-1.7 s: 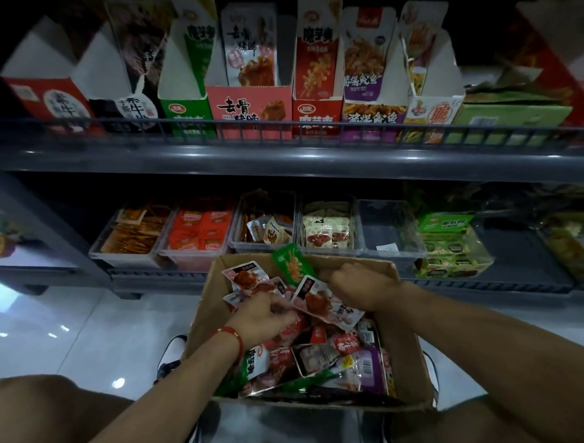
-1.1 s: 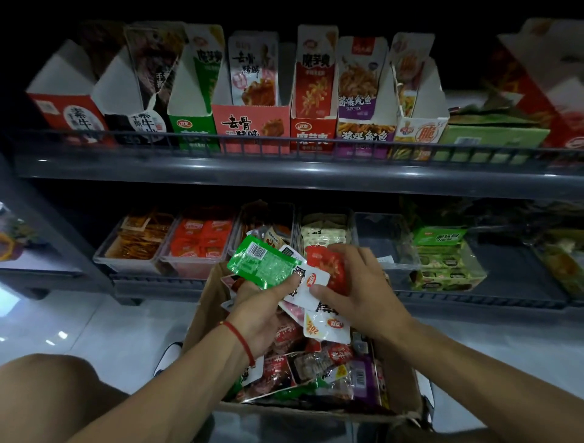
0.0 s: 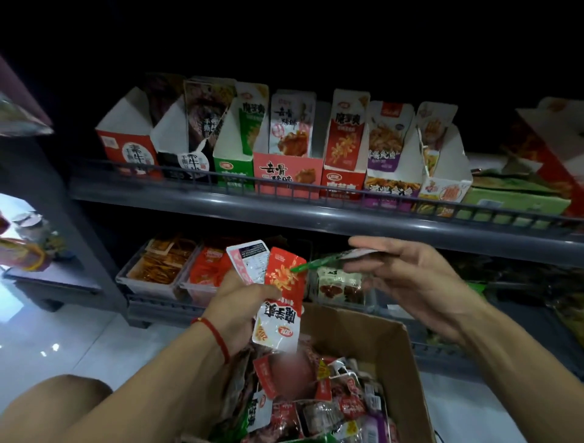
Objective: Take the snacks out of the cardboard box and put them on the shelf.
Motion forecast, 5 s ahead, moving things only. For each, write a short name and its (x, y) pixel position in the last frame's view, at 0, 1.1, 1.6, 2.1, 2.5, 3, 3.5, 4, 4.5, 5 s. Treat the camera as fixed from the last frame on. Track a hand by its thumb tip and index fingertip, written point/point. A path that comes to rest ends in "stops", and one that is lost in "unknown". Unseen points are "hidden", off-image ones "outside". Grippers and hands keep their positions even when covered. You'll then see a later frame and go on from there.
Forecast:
green konjac snack packet: (333, 260) (258, 117) (258, 125) (250, 120) stops
red konjac snack packet: (281, 298) (177, 210) (191, 214) (194, 205) (216, 194) (310, 213) (375, 96) (350, 134) (343, 129) (339, 136)
white and pink pork trotter packet: (250, 265) (136, 196) (153, 197) (154, 191) (172, 190) (250, 224) (250, 220) (242, 216) (253, 222) (260, 197)
left hand: (281, 298)/(283, 280) (172, 201)/(161, 181) (184, 201)/(171, 182) (190, 194)/(174, 173) (212, 190)/(201, 172) (274, 212)/(271, 204) (265, 204)/(262, 191) (260, 199)/(257, 187) (240, 196)/(255, 193) (224, 187)/(254, 204)
right hand: (372, 266)/(353, 251) (254, 81)/(261, 77) (257, 86)/(259, 79) (235, 87)/(234, 80) (217, 210)/(248, 196) (327, 187)/(326, 194) (393, 62)/(400, 68) (357, 104)/(359, 93) (347, 97)/(351, 81) (270, 192)/(260, 187)

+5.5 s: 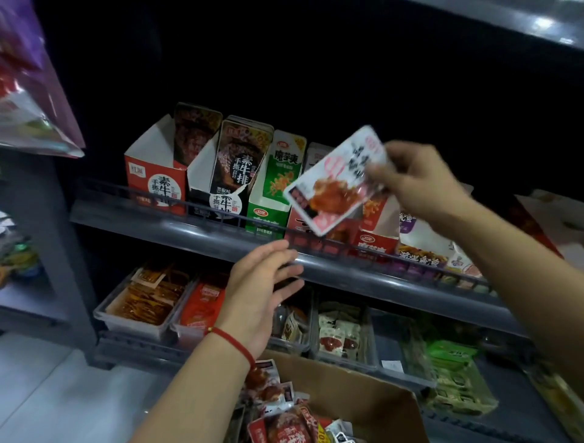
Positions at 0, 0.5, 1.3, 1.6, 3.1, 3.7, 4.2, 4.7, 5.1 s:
white and pink pork trotter packet: (337, 181) (330, 175) (320, 185) (325, 181) stops
pair of red veggie steak packets: hidden hidden hidden (301, 438) (317, 417) (354, 394) (357, 396) (328, 363) (348, 353)
left hand: (289, 254)/(290, 244) (264, 240)/(269, 230) (269, 260)/(278, 252) (293, 300)/(299, 298) (267, 389)/(287, 385) (299, 367)/(318, 319) (320, 357)/(322, 341) (315, 347)/(297, 322) (315, 331)/(305, 329)
right hand: (369, 164)/(365, 166) (344, 153)/(347, 152) (343, 166)/(350, 153) (360, 267)/(353, 257) (333, 405)/(330, 405) (409, 368)/(392, 385) (363, 352)/(358, 351) (344, 361)/(350, 345) (366, 345)/(372, 332)

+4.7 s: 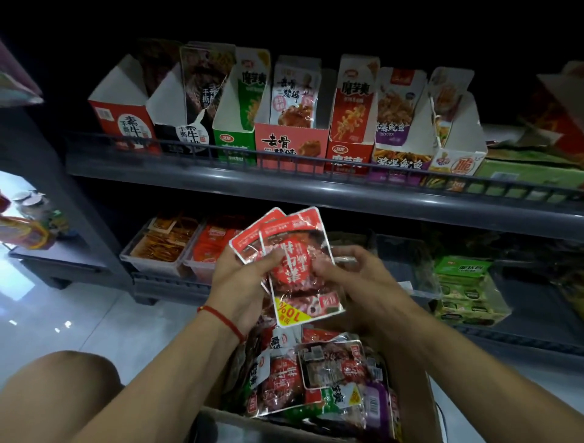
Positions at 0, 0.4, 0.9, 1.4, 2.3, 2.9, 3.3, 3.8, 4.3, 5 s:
pair of red veggie steak packets: (294, 266) (309, 254) (299, 234) (194, 125) (137, 33) (159, 83) (158, 83) (152, 72) stops
left hand: (287, 256)/(274, 239) (279, 239)/(279, 242) (267, 238)/(266, 222) (168, 144)/(170, 134) (85, 151)/(92, 150) (84, 165)/(83, 157) (101, 161)/(100, 154) (207, 186)/(213, 182) (303, 342)/(292, 339) (314, 390)/(318, 353)
right hand: (312, 265)/(326, 255) (333, 249)/(344, 239) (319, 239)/(327, 215) (219, 122)/(226, 113) (136, 19)/(153, 17) (156, 59)/(159, 37) (162, 45)/(160, 26) (227, 112)/(231, 110) (356, 356)/(355, 345) (348, 378)/(333, 348)

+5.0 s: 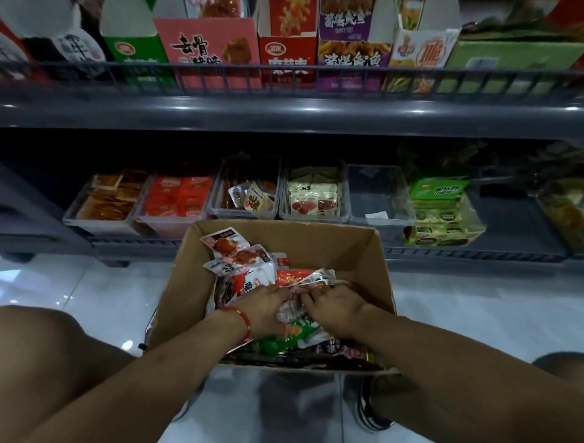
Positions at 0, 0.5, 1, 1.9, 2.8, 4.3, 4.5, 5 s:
red veggie steak packet: (297, 303) (296, 254) (295, 201) (240, 157) outside outside stops
green konjac snack packet: (287, 336) (295, 282) (290, 266) (173, 195) outside (91, 81) (73, 28) outside
left hand: (286, 327)/(290, 292) (295, 281)/(296, 258) (292, 273)/(288, 224) (175, 210)/(193, 153) outside (73, 56)/(105, 43) (52, 24)/(114, 35) (6, 36)/(48, 36)
right hand: (321, 312)/(305, 286) (303, 252)/(312, 235) (314, 202)/(321, 215) (260, 108)/(252, 97) outside (99, 48)/(50, 7) outside outside

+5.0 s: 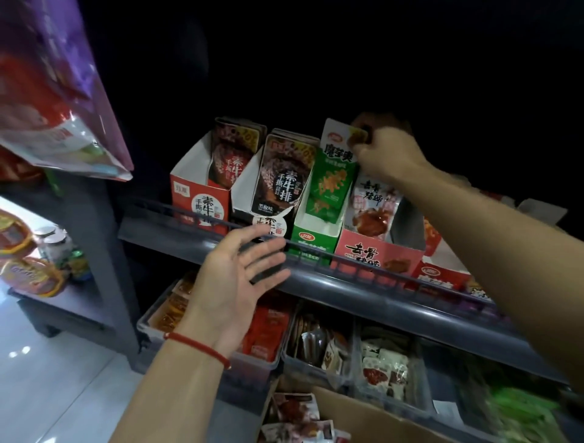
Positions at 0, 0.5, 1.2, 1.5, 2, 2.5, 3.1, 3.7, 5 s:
green konjac snack packet: (334, 171) (330, 185) (335, 185) (335, 185) (335, 185) (335, 185) (335, 185) (335, 185) hidden
red veggie steak packet: outside outside outside outside outside outside (353, 382) (399, 395) (268, 269)
green konjac snack packet: hidden hidden hidden hidden hidden hidden (430, 436) (453, 411) (341, 164)
left hand: (251, 230)/(272, 229) (256, 235)/(272, 234) (318, 293)/(329, 294) (376, 429)/(377, 423) outside outside/(346, 424) (343, 383)/(348, 371) (370, 395)/(400, 400) (248, 280)/(237, 250)
right hand: (352, 139)/(351, 128) (347, 159)/(350, 148) (387, 247)/(383, 234) (405, 437)/(398, 421) outside outside/(379, 430) outside/(431, 418) (472, 413)/(456, 368) (358, 133)/(366, 117)

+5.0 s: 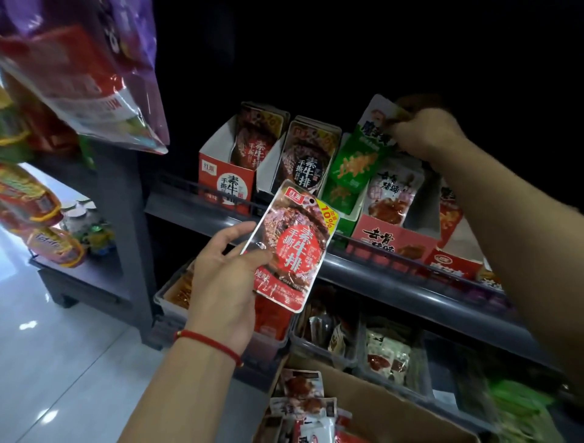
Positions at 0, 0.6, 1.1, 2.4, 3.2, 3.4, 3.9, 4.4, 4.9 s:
red veggie steak packet: (291, 246) (295, 246) (295, 244) (252, 130) (251, 140) (253, 138) (253, 138) hidden hidden
green konjac snack packet: (362, 153) (349, 175) stops
left hand: (274, 253)/(265, 225) (278, 254)/(269, 228) (280, 253)/(269, 226) (205, 223)/(195, 204) (228, 232)/(228, 215) (267, 263)/(277, 254) outside outside outside/(366, 430)
right hand: (381, 122)/(390, 108) (365, 152)/(366, 137) (366, 143)/(363, 134) (246, 101)/(248, 90) (271, 117)/(267, 99) (317, 203)/(303, 191) outside outside outside

